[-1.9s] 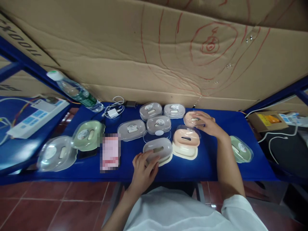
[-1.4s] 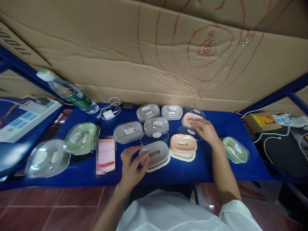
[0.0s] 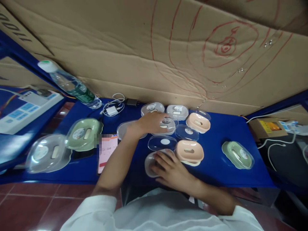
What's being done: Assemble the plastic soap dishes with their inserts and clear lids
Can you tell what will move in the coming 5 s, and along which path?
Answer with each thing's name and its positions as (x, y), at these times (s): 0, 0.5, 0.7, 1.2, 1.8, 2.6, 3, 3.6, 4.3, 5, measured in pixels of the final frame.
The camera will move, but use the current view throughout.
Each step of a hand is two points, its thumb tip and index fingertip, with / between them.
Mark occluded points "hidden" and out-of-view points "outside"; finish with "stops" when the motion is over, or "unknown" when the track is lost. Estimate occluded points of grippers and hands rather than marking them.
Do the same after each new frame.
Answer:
grey soap dish insert: (158, 163) (171, 156) (171, 156) (171, 156) (171, 156) (181, 166) (181, 166) (197, 134) (198, 131) (198, 131)
grey soap dish insert: (165, 127) (165, 127) (161, 127) (162, 123) (173, 125) (169, 126) stops
grey soap dish insert: (124, 131) (124, 131) (124, 131) (124, 131) (124, 131) (124, 131) (124, 131) (135, 133) (137, 145) (156, 141)
cream soap dish base: (177, 168) (177, 168) (177, 168) (177, 168) (177, 168) (183, 167) (183, 170) (198, 134) (196, 131) (196, 131)
clear lid with sticker: (164, 122) (156, 110) (155, 109) (166, 156) (168, 142) (158, 164) stops
clear lid with sticker: (163, 142) (174, 138) (177, 139) (180, 141) (180, 141) (180, 141) (180, 141) (180, 141) (180, 141) hidden
clear lid with sticker: (125, 129) (125, 129) (125, 129) (125, 129) (125, 129) (125, 129) (125, 129) (134, 131) (131, 121) (134, 122)
left hand: (166, 129)/(169, 118) (162, 120)/(163, 106) (157, 117)/(155, 103) (165, 167)/(163, 150) (169, 152)/(169, 139) (166, 174)/(171, 167) (169, 177)/(174, 169) (138, 138)/(139, 123) (138, 124)/(130, 113) (138, 123)/(133, 114)
right hand: (156, 181)/(150, 168) (170, 145)/(165, 137) (160, 135)/(160, 127) (164, 126)/(160, 123) (176, 129)/(169, 122) (185, 180)/(179, 164) (188, 180)/(179, 165) (197, 147)/(196, 132) (143, 148)/(137, 145) (153, 142)/(151, 140)

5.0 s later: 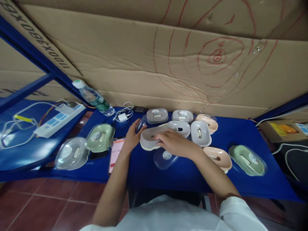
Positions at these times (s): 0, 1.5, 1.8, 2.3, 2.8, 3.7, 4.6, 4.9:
grey soap dish insert: (155, 135) (153, 118) (171, 125) (171, 125) (171, 125) (172, 129) (171, 132) (172, 133)
clear lid with sticker: (141, 125) (142, 134) stops
clear lid with sticker: (156, 112) (146, 112) (148, 114) (147, 111) (148, 116) (146, 117) stops
left hand: (144, 127)/(140, 120) (149, 113)/(143, 110) (151, 114)/(144, 113) (147, 114)/(142, 111) (151, 118)/(146, 112) (172, 127)/(174, 124) (172, 130)/(174, 129) (171, 130)/(174, 129)
right hand: (157, 143)/(155, 142) (156, 124)/(157, 121) (152, 126)/(153, 121) (155, 116)/(154, 114) (170, 118)/(165, 115) (183, 112)/(182, 108) unknown

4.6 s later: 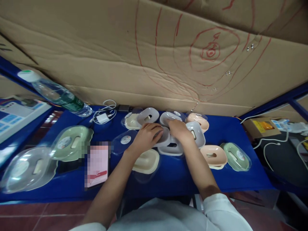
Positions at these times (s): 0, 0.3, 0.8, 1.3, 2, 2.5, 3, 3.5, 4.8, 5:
grey soap dish insert: (169, 119) (168, 119) (169, 116) (162, 124) (144, 117) (148, 118) (150, 118) (148, 120) stops
peach soap dish insert: (199, 121) (199, 121) (199, 121) (199, 121) (195, 119) (186, 116) (171, 115) stops
green soap dish insert: (236, 156) (236, 156) (236, 156) (236, 156) (236, 156) (236, 156) (236, 156) (230, 146) (211, 136) (211, 136)
clear lid with sticker: (239, 155) (239, 155) (239, 155) (239, 155) (239, 155) (239, 155) (239, 155) (233, 145) (217, 124) (217, 123)
left hand: (162, 132)/(164, 131) (161, 132)/(164, 130) (161, 132)/(164, 126) (153, 126)/(157, 120) (140, 120)/(138, 113) (153, 126)/(156, 122) (160, 131)/(163, 129) (168, 159)/(175, 154) (172, 189)/(179, 187) (163, 191)/(171, 190)

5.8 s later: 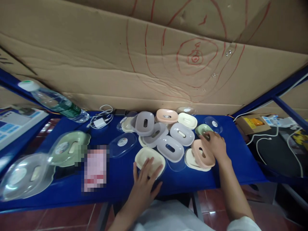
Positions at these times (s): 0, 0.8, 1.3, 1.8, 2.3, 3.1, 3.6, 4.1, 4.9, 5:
grey soap dish insert: (170, 148) (170, 148) (170, 148) (170, 148) (170, 148) (162, 170) (126, 192) (133, 186) (143, 191) (143, 189)
peach soap dish insert: (203, 153) (203, 153) (199, 156) (204, 161) stops
green soap dish insert: (204, 132) (186, 118) (187, 121) stops
cream soap dish base: (150, 162) (158, 158) (150, 162) (134, 161) (143, 166) (137, 184) hidden hidden hidden hidden
clear lid with sticker: hidden hidden hidden (155, 165) (166, 185) (169, 183) (169, 183) (170, 180) (149, 179) (148, 178)
left hand: (157, 178)/(162, 165) (156, 172)/(161, 160) (150, 176)/(154, 173) (145, 166)/(146, 161) (148, 170)/(152, 160) (137, 188)/(137, 183) (134, 188)/(134, 176) (133, 188)/(133, 178) (142, 189)/(136, 166) (142, 188)/(137, 168)
right hand: (201, 135)/(204, 135) (195, 121)/(191, 120) (206, 163)/(200, 154) (161, 182)/(152, 173) (168, 193)/(162, 186) (177, 165)/(169, 157) (152, 185)/(142, 183) (156, 191)/(151, 181) (154, 193)/(145, 188) (151, 193)/(142, 189)

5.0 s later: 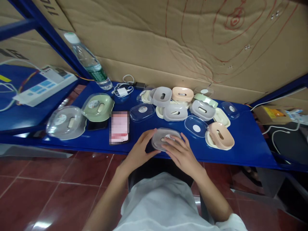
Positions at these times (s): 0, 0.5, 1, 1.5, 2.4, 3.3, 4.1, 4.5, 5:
grey soap dish insert: (167, 141) (168, 140) (171, 140) (171, 139) (149, 125) stops
grey soap dish insert: (176, 112) (176, 112) (176, 112) (176, 112) (176, 112) (184, 147) (178, 145) (179, 147) (172, 144)
peach soap dish insert: (221, 135) (221, 135) (221, 135) (221, 135) (221, 135) (225, 131) (218, 131) stops
cream soap dish base: (210, 140) (210, 140) (210, 140) (210, 140) (210, 140) (210, 140) (197, 151) (183, 157) hidden
clear lid with sticker: (168, 138) (168, 138) (172, 138) (172, 138) (150, 123) stops
left hand: (159, 149)/(157, 130) (159, 149)/(159, 134) (162, 150)/(166, 137) (164, 149)/(169, 136) (158, 142)/(164, 134) (173, 159)/(184, 155) (173, 158)/(179, 152) (172, 159)/(179, 155) (164, 156)/(170, 152)
right hand: (168, 152)/(161, 147) (170, 151)/(161, 147) (172, 154)/(170, 141) (173, 153)/(172, 142) (190, 145)/(192, 133) (228, 142)/(225, 136) (193, 165)/(188, 159) (185, 162)/(186, 153) (206, 147)/(206, 136)

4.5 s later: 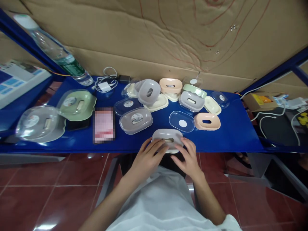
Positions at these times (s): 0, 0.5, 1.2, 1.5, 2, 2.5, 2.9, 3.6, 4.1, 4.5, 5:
grey soap dish insert: (136, 121) (136, 121) (136, 121) (136, 121) (136, 121) (136, 121) (136, 121) (138, 121) (172, 132) (176, 126) (181, 122)
grey soap dish insert: (167, 140) (160, 138) (160, 136) (159, 137) (162, 135) (161, 132) (169, 129) (195, 114) stops
peach soap dish insert: (207, 121) (207, 121) (207, 121) (207, 121) (207, 121) (207, 121) (206, 121) (214, 115) stops
cream soap dish base: (159, 103) (159, 103) (159, 103) (159, 103) (159, 103) (159, 103) (159, 103) (159, 103) (159, 103) (158, 103) (152, 124)
clear lid with sticker: (137, 118) (137, 118) (137, 118) (137, 118) (137, 118) (137, 118) (137, 118) (138, 118) (174, 130) (178, 124) (183, 120)
clear lid with sticker: (182, 122) (182, 122) (167, 146) (160, 134) (163, 132) (163, 129) (170, 126) (197, 112) stops
left hand: (160, 153)/(168, 148) (153, 151)/(159, 146) (158, 157)/(161, 145) (155, 148)/(152, 130) (154, 146)/(157, 133) (156, 143)/(160, 131) (164, 142)/(169, 130) (139, 137)/(141, 125) (160, 146)/(169, 136) (151, 121)/(154, 111) (150, 135)/(152, 131)
right hand: (175, 154)/(175, 146) (195, 138)/(194, 127) (186, 141)/(181, 134) (168, 150)/(168, 135) (170, 146)/(171, 133) (171, 144)/(171, 131) (210, 136)/(215, 126) (198, 141)/(203, 130) (176, 144)/(171, 134) (178, 139)/(176, 127) (179, 135)/(181, 122)

